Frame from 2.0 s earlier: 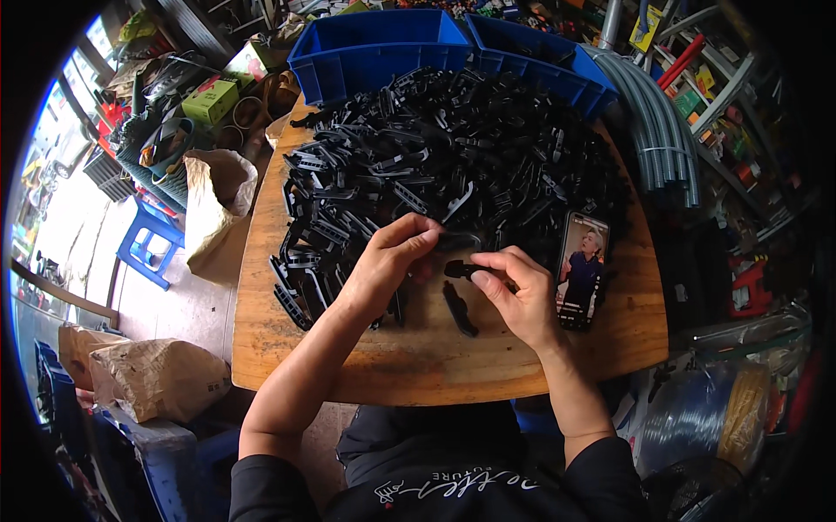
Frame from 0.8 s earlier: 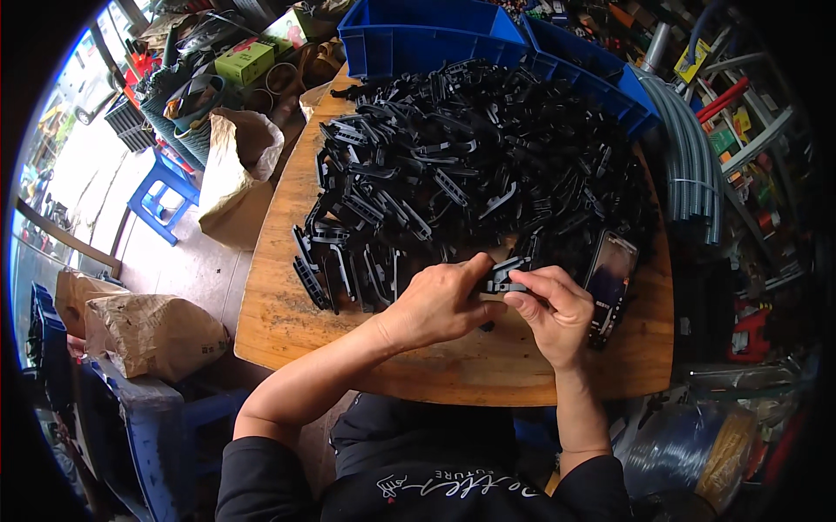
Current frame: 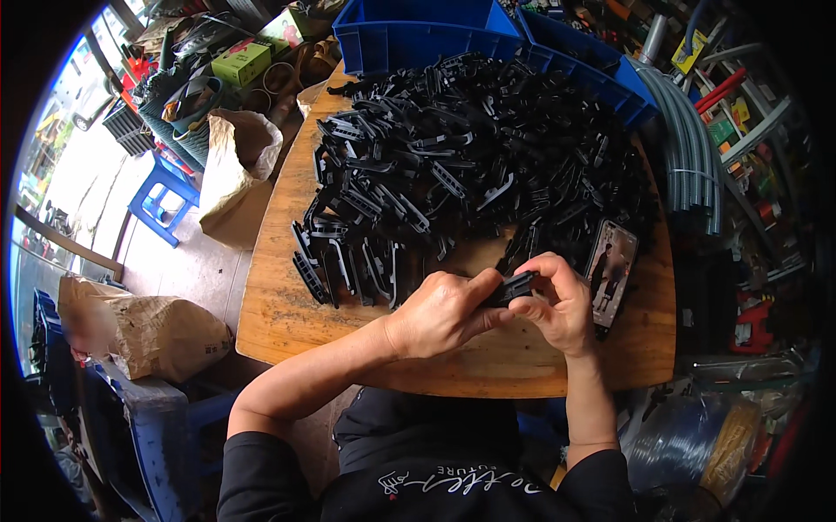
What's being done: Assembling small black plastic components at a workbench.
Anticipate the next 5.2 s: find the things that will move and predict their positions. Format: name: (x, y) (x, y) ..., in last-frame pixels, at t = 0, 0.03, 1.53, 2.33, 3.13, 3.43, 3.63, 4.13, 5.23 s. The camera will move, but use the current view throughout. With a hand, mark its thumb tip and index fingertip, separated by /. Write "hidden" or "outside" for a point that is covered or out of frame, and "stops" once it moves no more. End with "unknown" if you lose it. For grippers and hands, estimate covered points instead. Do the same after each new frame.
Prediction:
black plastic clip: (511, 287) (510, 287) (424, 223) (467, 287) (473, 315) (439, 256) (333, 182) (450, 266) (457, 267)
black plastic clip: hidden hidden (445, 231) (498, 269) (512, 294) (484, 247) (364, 158) hidden hidden
small black plastic insert: hidden hidden (505, 266) (513, 283) hidden hidden hidden hidden hidden
left hand: (505, 317)/(481, 293) (506, 320)/(483, 296) (457, 247)/(462, 229) (484, 293)/(484, 272) (493, 324)/(490, 299) (477, 285)/(466, 269) (371, 182)/(391, 149) (466, 283)/(471, 254) (480, 293)/(477, 276)
right hand: (509, 302)/(519, 270) (510, 306)/(520, 272) (524, 264)/(511, 244) (505, 293)/(514, 273) (508, 306)/(524, 292) (532, 311)/(505, 259) (433, 240)/(427, 212) (512, 255)/(507, 239) (513, 287)/(519, 264)

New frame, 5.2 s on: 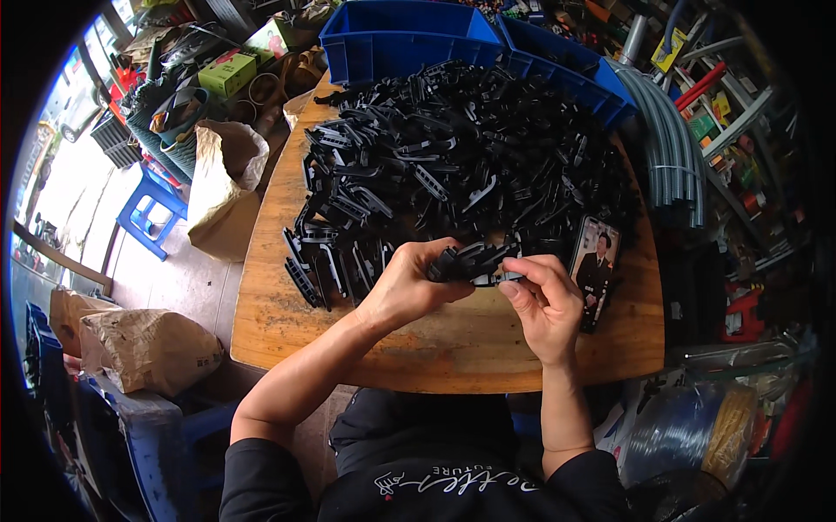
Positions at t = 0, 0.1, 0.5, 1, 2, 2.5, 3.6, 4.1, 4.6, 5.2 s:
black plastic clip: (448, 266) (450, 270) (454, 279) (462, 288) hidden hidden hidden hidden hidden hidden
black plastic clip: (489, 258) (490, 262) (491, 265) (503, 278) hidden hidden hidden hidden hidden hidden
black plastic clip: hidden hidden hidden hidden hidden (436, 212) (491, 280) (498, 293) (503, 299) (507, 332)
left hand: (471, 290)/(467, 274) (474, 293)/(469, 276) (480, 295)/(468, 272) (487, 313)/(474, 287) (441, 231)/(440, 200) (422, 220)/(442, 205) (470, 307)/(476, 284) (492, 324)/(469, 299) (494, 327)/(471, 302) (508, 356)/(487, 338)
right hand: (503, 283)/(508, 261) (498, 286)/(507, 264) (491, 287)/(518, 242) (492, 296)/(505, 269) (631, 43)/(619, 54) (507, 261)/(513, 238) (499, 305)/(505, 289) (501, 308)/(512, 293) (497, 318)/(515, 270) (511, 346)/(525, 328)

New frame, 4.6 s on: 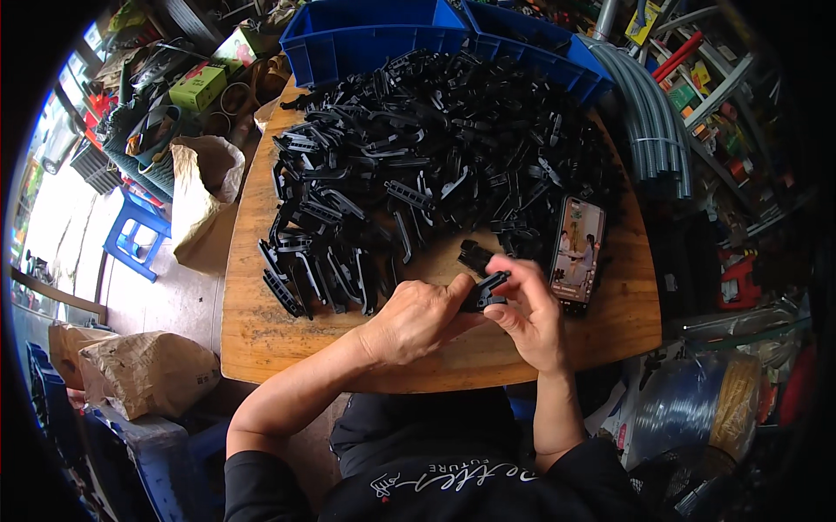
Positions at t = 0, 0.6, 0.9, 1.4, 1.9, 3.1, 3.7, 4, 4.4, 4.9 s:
black plastic clip: (486, 291) (493, 325) (453, 278) (389, 245) (392, 243) (444, 297) (451, 317) (448, 317) (324, 201) (398, 253)
black plastic clip: hidden hidden hidden (430, 213) (417, 230) (479, 281) (483, 294) (485, 309) (347, 196) hidden
small black plastic insert: (475, 256) (475, 256) (474, 258) (473, 260) (472, 262) (483, 295) hidden hidden hidden hidden
black plastic clip: (402, 234) (402, 234) (402, 234) (402, 234) (402, 234) (402, 234) (402, 234) (402, 234) (403, 235) (454, 249)
left hand: (480, 320)/(454, 296) (495, 350)/(473, 332) (457, 300)/(453, 281) (421, 244)/(411, 248) (423, 256)/(420, 251) (465, 310)/(462, 284) (476, 324)/(465, 301) (473, 333)/(468, 305) (350, 210)/(360, 169) (439, 271)/(439, 256)
right hand: (481, 311)/(497, 260) (498, 340)/(512, 319) (464, 297)/(470, 270) (450, 253)/(452, 238) (482, 285)/(484, 269) (485, 303)/(495, 287) (476, 314)/(491, 276) (472, 329)/(497, 305) (403, 246)/(408, 220) (462, 269)/(471, 244)

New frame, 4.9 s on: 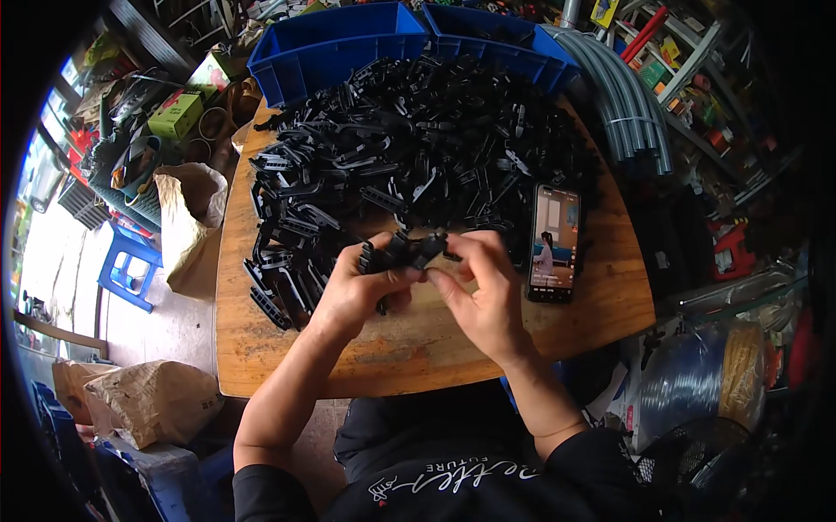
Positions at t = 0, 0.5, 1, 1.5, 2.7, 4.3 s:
black plastic clip: (375, 258) (367, 248) (409, 277) (420, 291) (439, 296) hidden
black plastic clip: (426, 248) (410, 236) (455, 266) (457, 271) (470, 295) hidden
small black plastic insert: (453, 264) (450, 269) (469, 282) hidden hidden hidden
left hand: (416, 272)/(415, 258) (414, 265)/(407, 261) (438, 297)/(437, 278) (443, 307)/(436, 279) (466, 328)/(463, 276) (385, 224)/(382, 208)
right hand: (440, 267)/(445, 243) (462, 280)/(461, 274) (462, 292)/(470, 269) (453, 294)/(467, 243) (454, 319)/(474, 288) (433, 272)/(427, 250)

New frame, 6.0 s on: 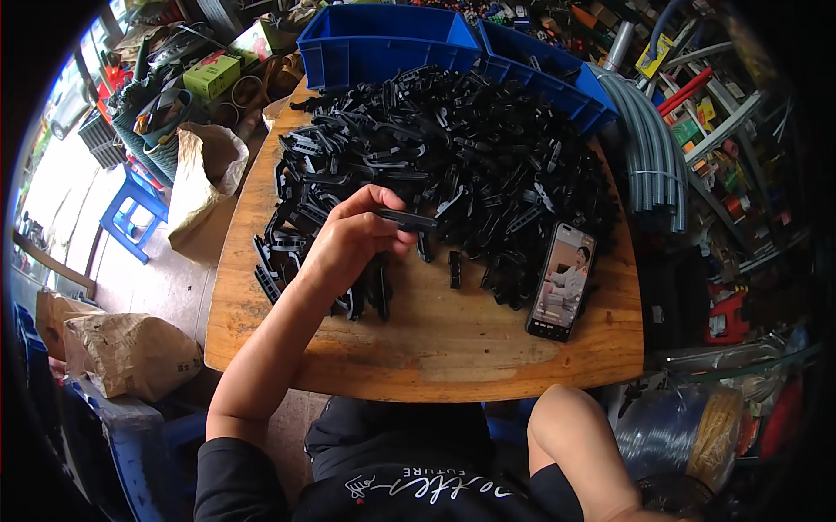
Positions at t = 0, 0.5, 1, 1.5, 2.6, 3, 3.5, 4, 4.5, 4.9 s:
black plastic clip: (406, 219) (427, 246) (407, 212) (422, 233) (470, 302) (407, 206) (380, 241) (387, 228) (391, 237) (388, 235)
black plastic clip: hidden hidden (424, 238) (424, 238) (424, 238) (434, 258) (446, 282) (408, 217) (420, 231) (422, 229)
left hand: (389, 222)/(396, 203) (412, 237)/(420, 239) (398, 228)/(409, 213) (416, 259)/(426, 243) (463, 327)/(446, 308) (400, 229)/(405, 235) (409, 259)/(405, 231) (419, 250)/(423, 233) (422, 265)/(423, 254) (418, 260)/(421, 251)

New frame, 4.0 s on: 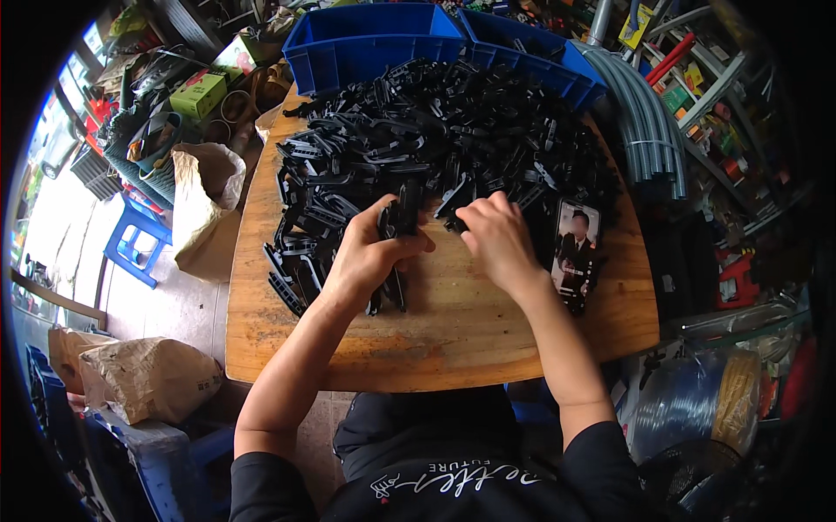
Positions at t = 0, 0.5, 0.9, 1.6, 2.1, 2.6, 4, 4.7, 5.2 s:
black plastic clip: (389, 222) (394, 231) (390, 229) (395, 232) (431, 264) (438, 278) (395, 233) (417, 245) (429, 265)
black plastic clip: (409, 209) (422, 221) (423, 219) (429, 223) (459, 245) (462, 252) hidden hidden hidden
small black plastic insert: hidden (449, 235) (453, 235) (457, 237) (476, 252) hidden hidden hidden hidden
black plastic clip: hidden hidden hidden hidden hidden hidden (440, 204) (462, 241) (462, 248)
left hand: (423, 240)/(425, 223) (427, 254)/(427, 243) (423, 250)/(425, 241) (430, 254)/(426, 246) (450, 275)/(447, 252) (458, 285)/(446, 263) (411, 253)/(413, 231) (441, 275)/(441, 256) (452, 284)/(446, 257)
right hand: (470, 227)/(462, 212) (461, 240)/(459, 229) (470, 249)/(467, 238) (470, 255)/(472, 245) (469, 263)/(473, 240) (465, 272)/(478, 230) (458, 222)/(459, 217) (471, 267)/(476, 248) (464, 274)/(469, 253)

